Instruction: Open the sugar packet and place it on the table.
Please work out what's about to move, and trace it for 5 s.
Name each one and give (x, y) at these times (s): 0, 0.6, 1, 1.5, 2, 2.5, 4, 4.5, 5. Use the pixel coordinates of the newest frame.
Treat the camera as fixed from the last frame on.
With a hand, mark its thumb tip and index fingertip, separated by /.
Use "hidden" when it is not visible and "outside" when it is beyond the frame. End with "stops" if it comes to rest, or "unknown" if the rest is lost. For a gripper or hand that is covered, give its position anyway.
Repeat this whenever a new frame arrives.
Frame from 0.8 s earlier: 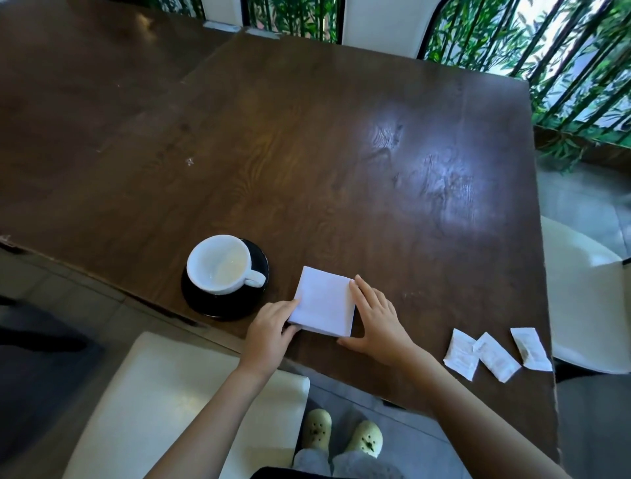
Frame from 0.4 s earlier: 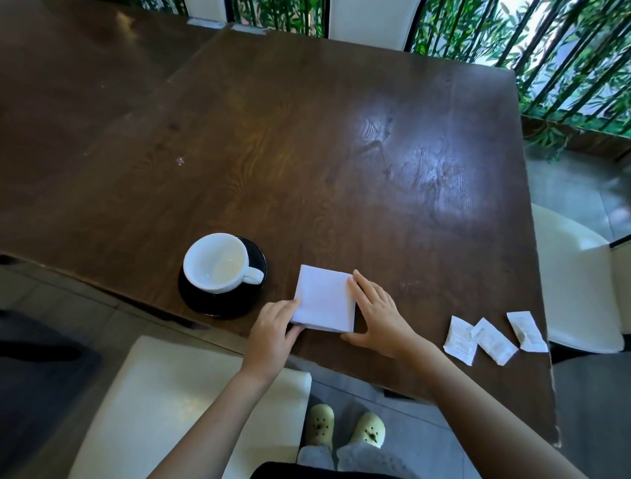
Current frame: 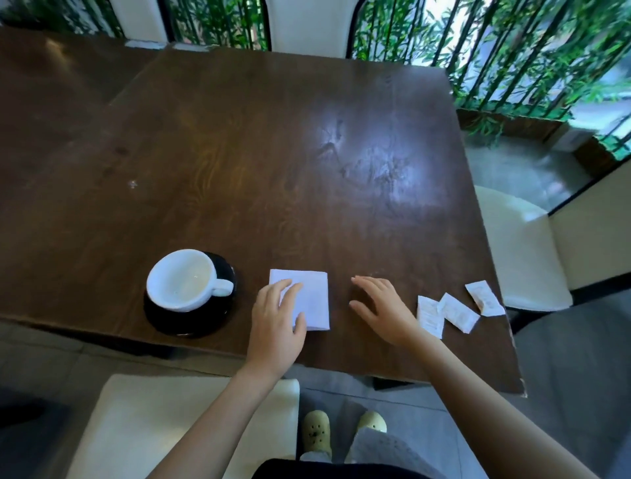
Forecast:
white and brown sugar packet: (430, 316) (430, 316) (430, 322) (431, 335) (433, 332) (482, 325) hidden hidden hidden
white and brown sugar packet: (458, 313) (458, 313) (458, 315) (445, 318) (443, 326) (492, 317) (473, 253) (366, 240) (200, 262)
left hand: (300, 316)/(298, 289) (425, 304)/(422, 279) (425, 308)/(423, 298) (421, 308)/(416, 293) (423, 326)/(424, 294) (476, 309)/(475, 303) (472, 265)/(455, 243) (379, 264)/(381, 246) (252, 264)/(247, 247)
right hand: (351, 300)/(352, 275) (455, 307)/(455, 287) (456, 301)/(451, 296) (439, 311)/(438, 302) (436, 313)/(432, 305) (474, 296)/(467, 297) (463, 256)/(456, 252) (359, 218)/(336, 231) (203, 238)/(205, 243)

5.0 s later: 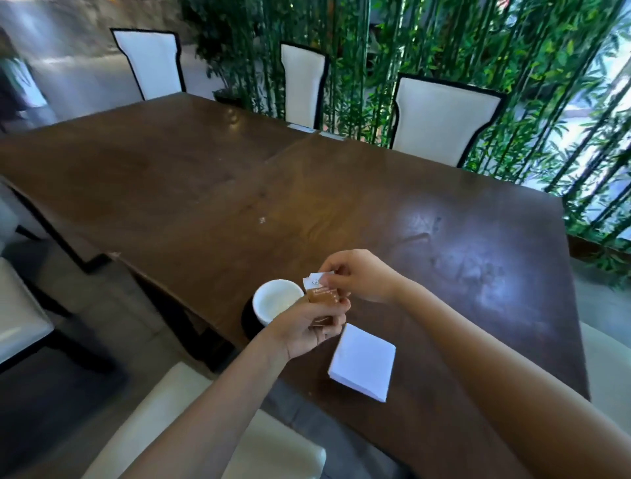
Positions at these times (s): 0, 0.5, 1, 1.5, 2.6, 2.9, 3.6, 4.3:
white and brown sugar packet: (321, 292) (258, 268) (226, 254) (221, 268) stops
left hand: (351, 309)/(351, 294) (276, 281)/(270, 265) (233, 263)/(214, 245) (225, 275)/(209, 259) (225, 275)/(210, 263) (224, 275)/(207, 265) (224, 278)/(204, 263) (225, 279)/(203, 261)
right hand: (321, 276)/(320, 280) (254, 253)/(256, 256) (226, 243)/(226, 244) (223, 259)/(223, 258) (228, 260)/(223, 248) (230, 260)/(224, 251) (233, 269)/(218, 252) (236, 269)/(230, 251)

